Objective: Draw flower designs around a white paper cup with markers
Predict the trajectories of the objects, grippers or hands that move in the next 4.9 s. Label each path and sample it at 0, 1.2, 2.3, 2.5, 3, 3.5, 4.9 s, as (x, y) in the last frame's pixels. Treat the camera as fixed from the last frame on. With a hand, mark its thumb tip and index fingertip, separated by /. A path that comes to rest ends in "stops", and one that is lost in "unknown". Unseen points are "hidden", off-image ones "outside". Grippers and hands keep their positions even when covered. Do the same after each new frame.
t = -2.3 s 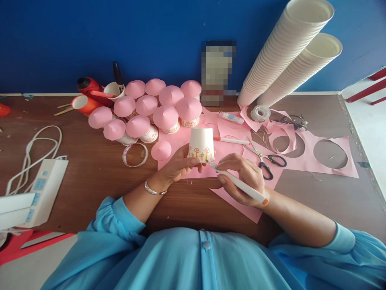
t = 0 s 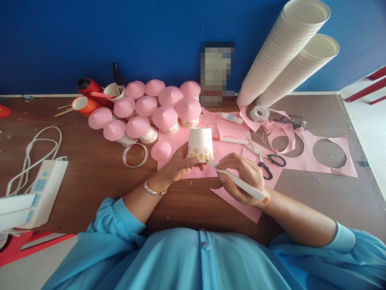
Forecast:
white marker with orange end: (238, 182) (232, 161) (236, 163) (246, 179) (238, 184) stops
left hand: (200, 160)/(204, 150) (201, 162)/(209, 156) (208, 169)/(209, 146) (206, 167)/(204, 147) (206, 166)/(204, 146) (206, 167)/(205, 146) (207, 169)/(203, 149)
right hand: (220, 171)/(217, 171) (212, 166)/(221, 149) (218, 165)/(222, 150) (228, 174)/(222, 158) (217, 173)/(217, 172) stops

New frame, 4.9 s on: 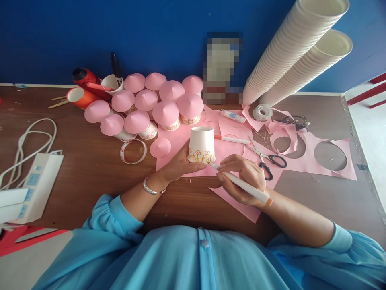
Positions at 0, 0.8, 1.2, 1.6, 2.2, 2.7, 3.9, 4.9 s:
left hand: (208, 168)/(204, 147) (209, 167)/(208, 143) (210, 167)/(208, 146) (212, 168)/(209, 146) (211, 168)/(209, 144) (209, 168)/(205, 148) (200, 157)/(204, 144) (203, 160)/(209, 149)

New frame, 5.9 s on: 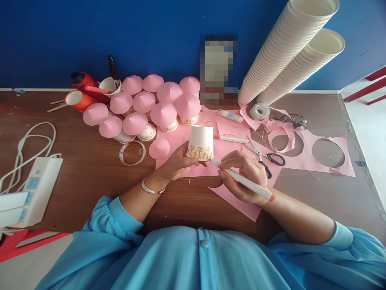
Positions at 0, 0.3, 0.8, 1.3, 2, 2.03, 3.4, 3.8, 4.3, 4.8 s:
white marker with orange end: (242, 180) (242, 179) (241, 178) (240, 179) (236, 157) (234, 157) (235, 177) stops
right hand: (221, 168)/(221, 171) (221, 168)/(221, 170) (220, 166)/(220, 168) (220, 167)/(218, 171) (209, 166)/(218, 145) (208, 167)/(218, 144) (220, 170)/(218, 168) (220, 169)/(215, 164) stops

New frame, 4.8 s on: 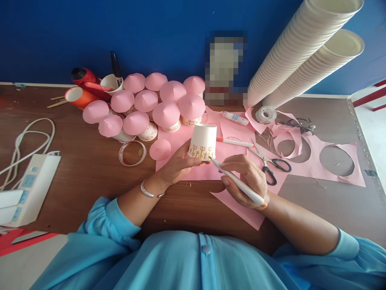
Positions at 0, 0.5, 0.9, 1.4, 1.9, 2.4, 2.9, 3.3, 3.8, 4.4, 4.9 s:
white marker with orange end: (238, 183) (238, 182) (239, 182) (238, 183) (238, 182) (238, 182) (242, 184) (245, 180) (242, 181) (242, 181) (246, 179)
right hand: (223, 175)/(219, 169) (224, 174)/(219, 168) (224, 174)/(219, 168) (224, 175)/(219, 169) (224, 172)/(218, 169) (223, 174)/(219, 170) (226, 174)/(221, 173) (228, 172)/(225, 170) (225, 173)/(221, 169) (226, 173)/(221, 172) (229, 171)/(226, 166)

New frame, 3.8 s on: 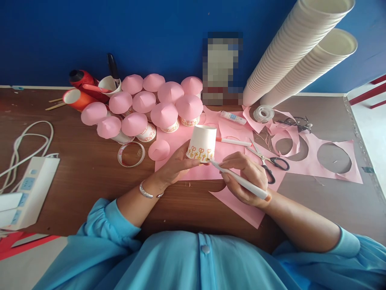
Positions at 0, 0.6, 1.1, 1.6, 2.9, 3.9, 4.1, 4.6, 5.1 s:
left hand: (202, 161)/(207, 144) (202, 161)/(206, 144) (198, 156)/(204, 144) (195, 155)/(204, 143) (204, 164)/(205, 154) (203, 164)/(204, 154) (203, 163)/(205, 153) (203, 163)/(205, 152) (203, 162)/(204, 148)

